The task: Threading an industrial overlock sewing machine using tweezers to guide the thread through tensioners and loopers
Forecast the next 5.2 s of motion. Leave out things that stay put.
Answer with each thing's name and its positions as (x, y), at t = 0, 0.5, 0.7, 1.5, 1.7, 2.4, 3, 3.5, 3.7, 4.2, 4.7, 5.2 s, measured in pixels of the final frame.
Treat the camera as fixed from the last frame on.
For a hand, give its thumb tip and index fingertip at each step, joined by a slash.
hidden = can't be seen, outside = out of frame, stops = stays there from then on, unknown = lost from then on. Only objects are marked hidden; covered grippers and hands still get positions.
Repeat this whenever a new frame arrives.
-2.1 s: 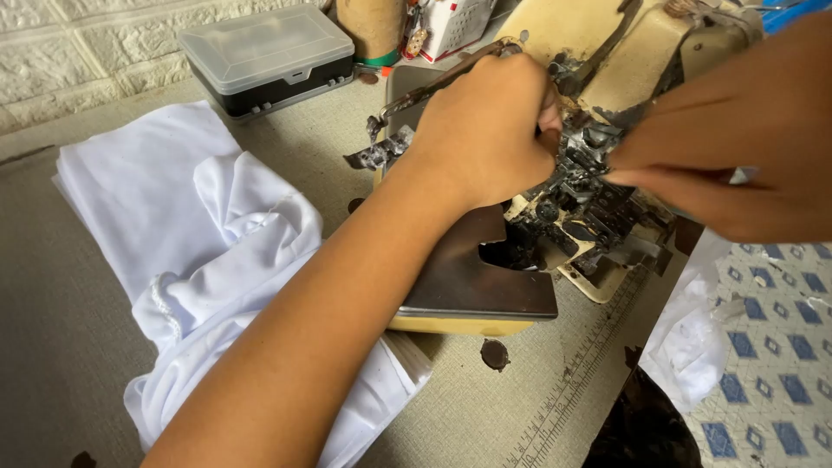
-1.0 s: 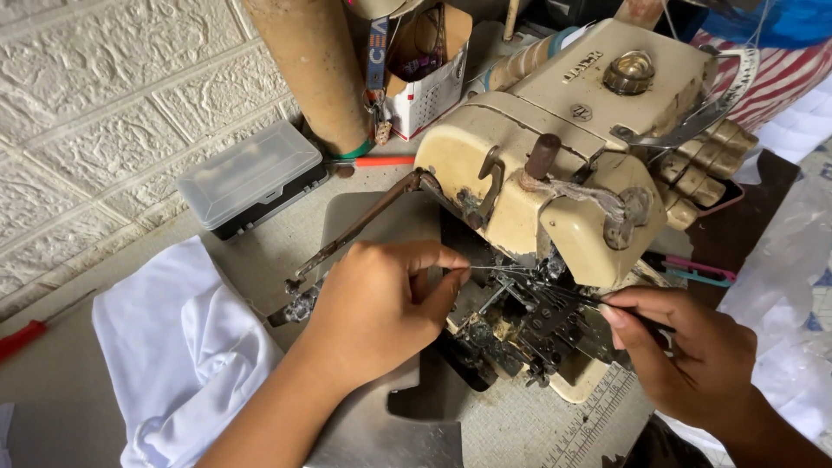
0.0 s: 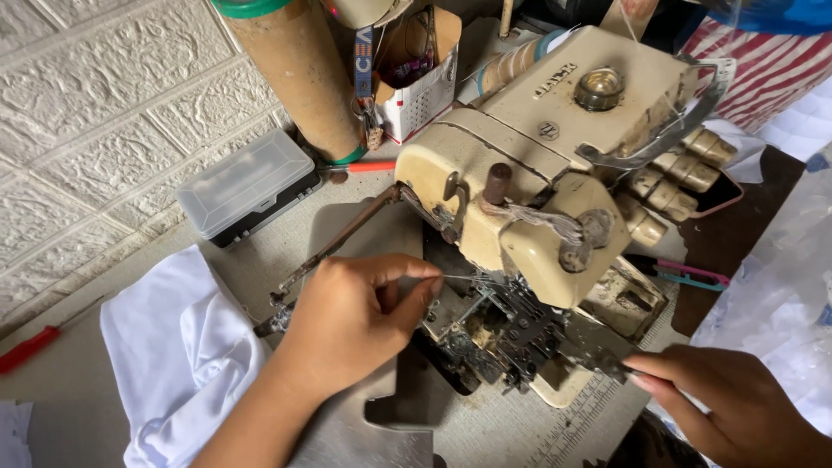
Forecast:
black tweezers: (621, 371) (649, 330) (625, 329) (563, 319) (558, 314) (567, 319) (598, 323) (618, 326) (593, 309) (607, 318) hidden hidden
left hand: (429, 288)/(443, 283) (416, 291)/(425, 283) (413, 279)/(433, 267) (430, 296)/(442, 290) (429, 296)/(441, 291) (431, 291)/(441, 284) (424, 284)/(439, 274) (430, 274)/(438, 265) (428, 275)/(430, 263) (427, 277)/(433, 270) (429, 281)/(436, 267) (432, 280)/(441, 270)
right hand: (643, 386)/(628, 359) (678, 354)/(656, 323) (626, 346)/(630, 324) (565, 326)/(582, 330) (561, 329)/(578, 327) (573, 338)/(587, 327) (596, 316)/(620, 342) (587, 324)/(597, 332) (590, 321)/(591, 308) (598, 306)/(627, 340) (616, 331)/(650, 346) (623, 327)/(607, 327)

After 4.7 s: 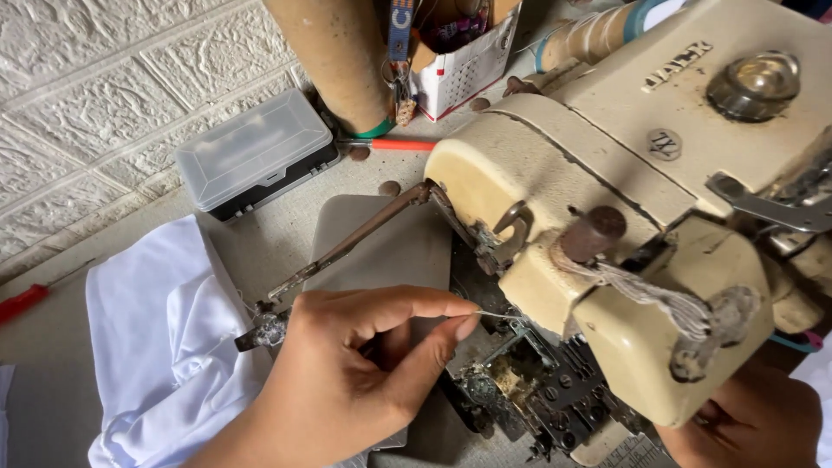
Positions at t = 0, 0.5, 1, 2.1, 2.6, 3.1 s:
right hand: (680, 395)/(728, 431) (688, 391)/(665, 385) (705, 392)/(689, 401) unknown

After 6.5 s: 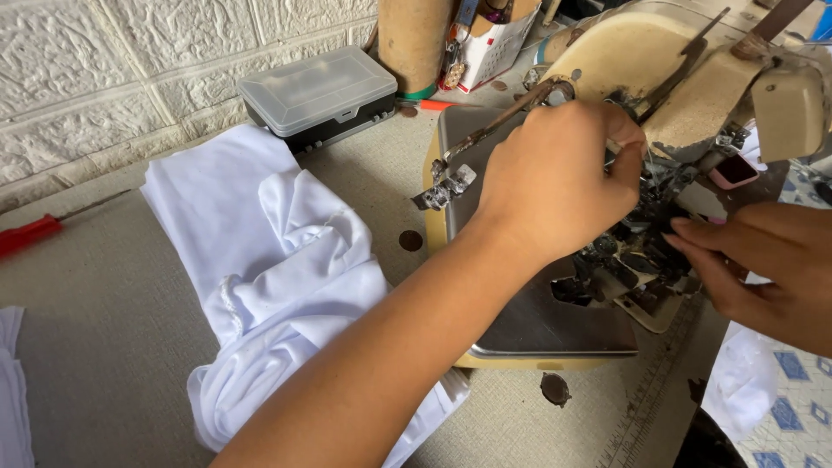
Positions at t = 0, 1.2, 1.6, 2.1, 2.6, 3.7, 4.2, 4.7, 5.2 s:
black tweezers: (663, 227) (707, 234) (793, 272) (729, 288) (744, 245) (718, 222) (736, 224) (717, 225) (699, 225)
left hand: (621, 155)/(635, 163) (628, 166)/(643, 171) (639, 170)/(665, 169) (643, 164)/(652, 160) (655, 158)/(654, 154) (664, 170)/(672, 154) (664, 169)/(673, 154) (661, 168)/(670, 155) (666, 170)/(672, 163)
right hand: (696, 272)/(678, 225) (732, 271)/(714, 239) (813, 284)/(797, 270) (753, 304)/(751, 290) (774, 254)/(748, 246) (749, 239)/(741, 232) (769, 216)/(754, 222) (745, 233)/(750, 254) (748, 232)/(729, 231)

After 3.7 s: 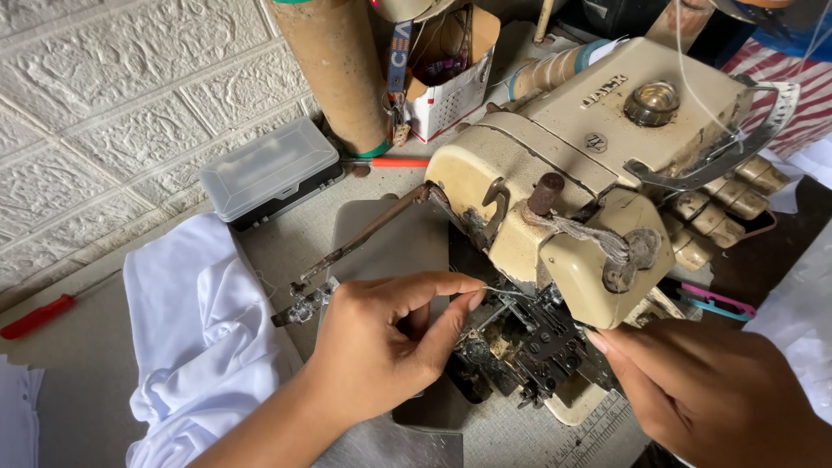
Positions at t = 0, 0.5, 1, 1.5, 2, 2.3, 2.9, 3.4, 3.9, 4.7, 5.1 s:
black tweezers: (584, 330) (609, 332) (596, 327) (585, 322) (623, 304) (591, 312) hidden hidden hidden (656, 319) (659, 327)
white thread: (501, 291) (498, 291) (496, 290) (488, 294) (481, 298) (486, 293) (502, 292) (504, 286) (505, 285) (502, 279) (494, 269)
left hand: (468, 304)/(480, 288) (467, 305)/(479, 288) (464, 303)/(478, 288) (464, 308)/(477, 298) (452, 315)/(479, 299) (457, 309)/(481, 298) (475, 306)/(486, 290) (479, 296)/(490, 282) (481, 295)/(489, 281) (473, 287)/(482, 272) (469, 278)/(471, 263)
right hand: (609, 355)/(604, 345) (638, 330)/(629, 331) (623, 339)/(630, 361) (626, 340)/(614, 332) (636, 323)/(636, 303) (609, 327)/(606, 317) (625, 347)/(613, 330) (633, 342)/(630, 338) (633, 343)/(641, 359) (668, 335)/(649, 308) (645, 331)/(616, 310)

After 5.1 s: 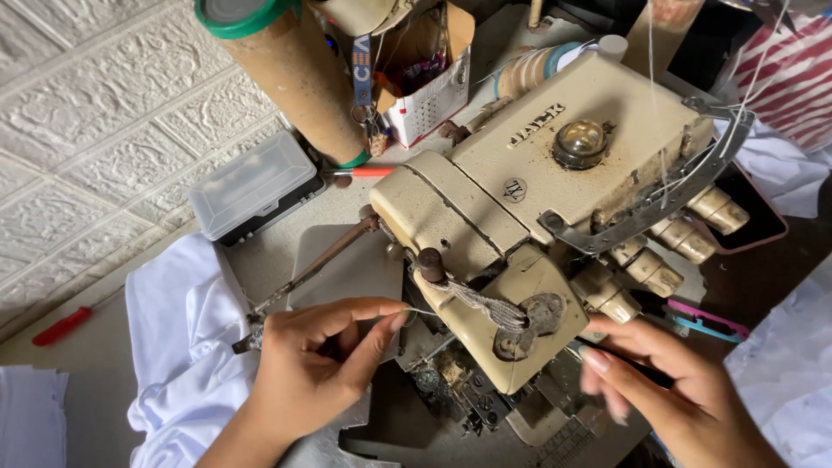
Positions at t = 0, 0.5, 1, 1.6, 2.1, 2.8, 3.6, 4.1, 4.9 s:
right hand: (600, 364)/(576, 338) (556, 358)/(558, 379) (555, 347)/(580, 360) (573, 376)/(559, 330) (621, 338)/(624, 315) (616, 352)/(637, 363) (585, 351)/(619, 372) (575, 355)/(588, 348) (602, 338)/(614, 320)

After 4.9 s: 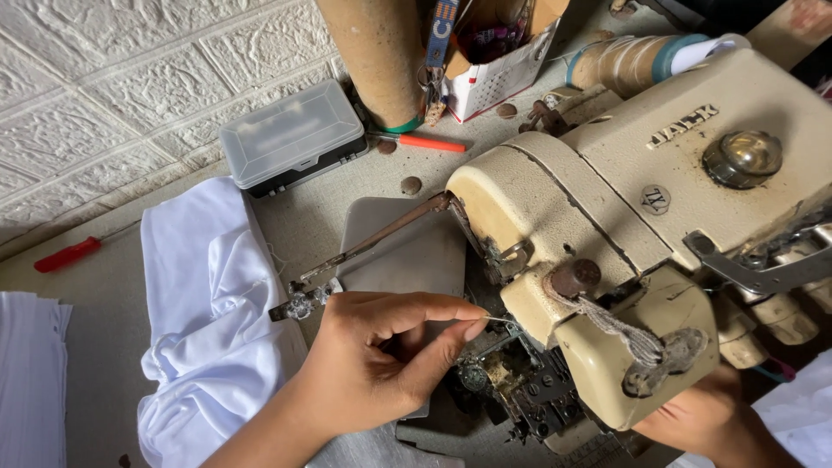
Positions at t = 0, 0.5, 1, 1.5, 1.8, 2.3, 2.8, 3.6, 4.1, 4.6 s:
black tweezers: hidden hidden hidden (704, 387) (692, 406) hidden hidden (584, 391) (585, 395) (586, 400)
right hand: (640, 356)/(659, 341) (620, 370)/(642, 371) (640, 370)/(677, 406) (670, 388)/(679, 390) (672, 399)/(655, 408) (622, 391)/(630, 409) (591, 399)/(591, 387) (601, 394)/(602, 393) (613, 384)/(618, 389) (600, 447)/(602, 424)

